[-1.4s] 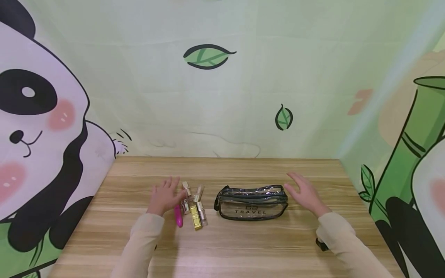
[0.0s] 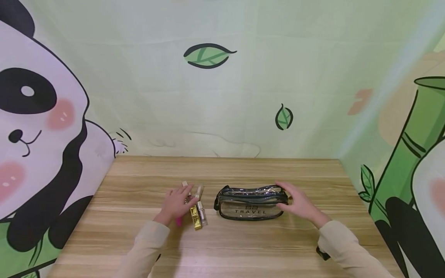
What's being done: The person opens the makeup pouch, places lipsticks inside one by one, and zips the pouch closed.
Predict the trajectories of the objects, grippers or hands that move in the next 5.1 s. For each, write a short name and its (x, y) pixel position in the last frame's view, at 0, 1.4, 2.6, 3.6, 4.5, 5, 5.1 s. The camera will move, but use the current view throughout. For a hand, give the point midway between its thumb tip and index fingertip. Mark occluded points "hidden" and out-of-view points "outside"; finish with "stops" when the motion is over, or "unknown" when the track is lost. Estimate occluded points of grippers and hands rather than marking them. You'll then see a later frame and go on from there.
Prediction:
clear TRAVEL makeup pouch with black trim: (251, 203) (254, 202) (256, 202) (258, 204) stops
left hand: (196, 187) (212, 191) (225, 195) (229, 197) (233, 196) stops
right hand: (269, 189) (276, 192) (277, 192) (278, 188) (267, 187) (256, 187) (253, 188)

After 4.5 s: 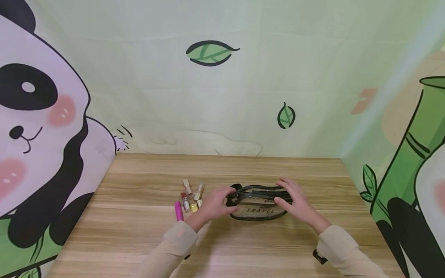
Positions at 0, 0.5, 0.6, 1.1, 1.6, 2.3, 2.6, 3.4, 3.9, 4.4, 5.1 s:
right hand: (269, 186) (257, 186) (255, 187) (242, 189) (237, 191) (236, 194) (236, 195) (236, 196) (237, 196) (237, 194) (239, 197)

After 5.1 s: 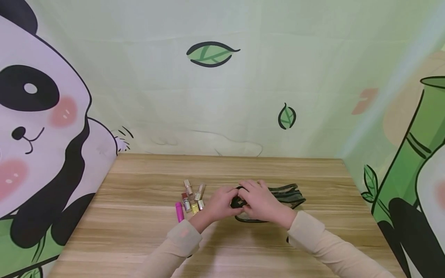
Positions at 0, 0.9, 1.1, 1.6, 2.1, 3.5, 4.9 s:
right hand: (240, 198) (235, 197) (235, 198) (234, 196) (239, 195) (241, 188) (244, 184)

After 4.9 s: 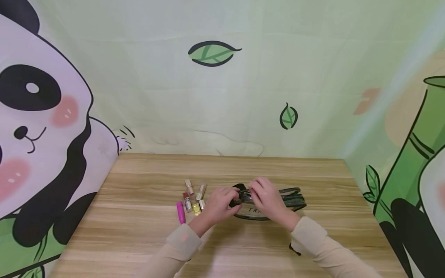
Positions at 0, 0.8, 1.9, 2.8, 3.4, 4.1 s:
clear TRAVEL makeup pouch with black trim: (266, 202) (265, 204) (262, 202) (258, 201) (254, 200) (251, 199)
left hand: (235, 197) (231, 199) (228, 196) (224, 197) (221, 197) (219, 198)
right hand: (245, 184) (247, 187) (249, 187) (257, 187) (265, 186) (275, 184)

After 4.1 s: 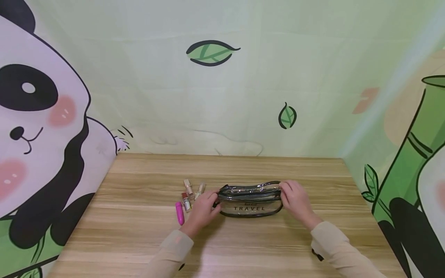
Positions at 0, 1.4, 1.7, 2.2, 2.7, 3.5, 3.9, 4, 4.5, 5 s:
right hand: (274, 184) (283, 186) (285, 187) (284, 189) (282, 192) (280, 194) (280, 195) (280, 196) (277, 182) (269, 182)

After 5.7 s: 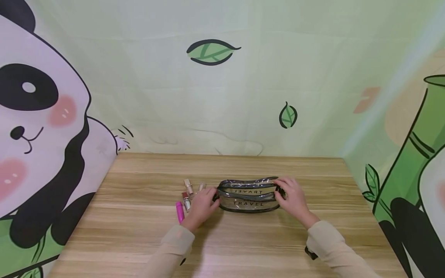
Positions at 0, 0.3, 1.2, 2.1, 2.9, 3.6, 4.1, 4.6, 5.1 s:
bright pink lipstick tube: (180, 212) (180, 212) (180, 212) (180, 212) (180, 212) (180, 215) (181, 215) (179, 213) (181, 203)
left hand: (217, 192) (217, 192) (216, 191) (195, 188) (184, 195) (181, 205) (182, 206) (179, 205) (179, 196)

